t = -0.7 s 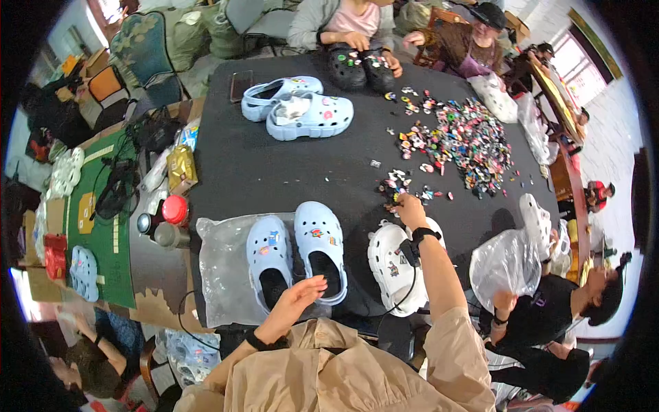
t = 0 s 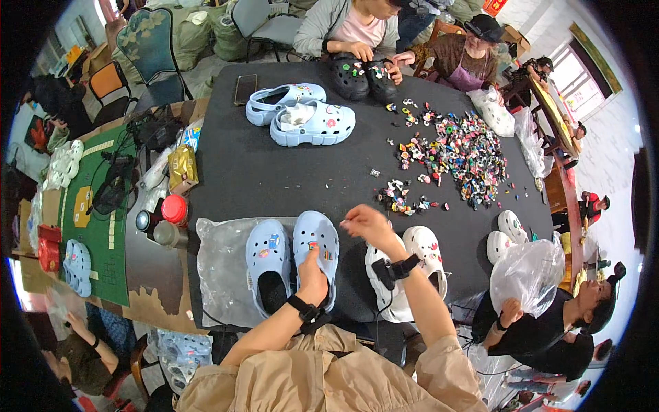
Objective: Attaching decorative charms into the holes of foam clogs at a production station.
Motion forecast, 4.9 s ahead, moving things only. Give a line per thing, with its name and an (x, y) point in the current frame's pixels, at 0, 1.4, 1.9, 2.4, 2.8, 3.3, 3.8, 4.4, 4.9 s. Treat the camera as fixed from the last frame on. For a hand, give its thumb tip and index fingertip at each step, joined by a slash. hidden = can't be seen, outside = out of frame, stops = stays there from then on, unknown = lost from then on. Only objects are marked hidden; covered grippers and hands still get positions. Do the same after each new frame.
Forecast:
light blue clog with rainbow charm: (316, 257) (319, 266) (317, 266) (312, 274) stops
small red and blue cartoon charm: (343, 224) hidden (310, 246) (306, 244) (306, 244) (306, 244) (306, 244) (306, 244) hidden
small pale charm: hidden hidden hidden hidden hidden hidden hidden (325, 212) (275, 236)
left hand: (316, 248)/(321, 243) (318, 258)/(323, 254) (321, 256)/(325, 249) (78, 257)/(91, 207) (88, 244)/(106, 193) (90, 210)/(121, 152) (85, 225)/(140, 143) (249, 274)/(277, 271) (275, 251)/(278, 256)
right hand: (346, 225)/(350, 221) (319, 240)/(321, 233) (317, 242)/(320, 216) (404, 206)/(401, 200) (414, 193)/(412, 192) (410, 215)/(413, 204) (396, 215)/(402, 207) (326, 215)/(327, 211) (273, 232)/(276, 228)

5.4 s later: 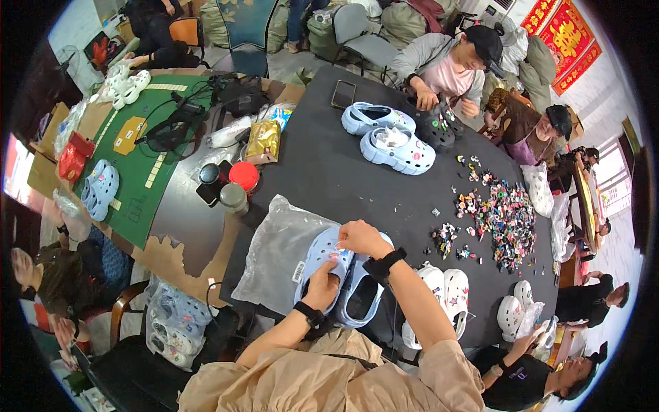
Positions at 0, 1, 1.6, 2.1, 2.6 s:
right hand: (339, 245)/(341, 240) (347, 251)/(349, 247) (334, 244)/(339, 241) (337, 251)/(334, 228) (361, 244)/(363, 230)

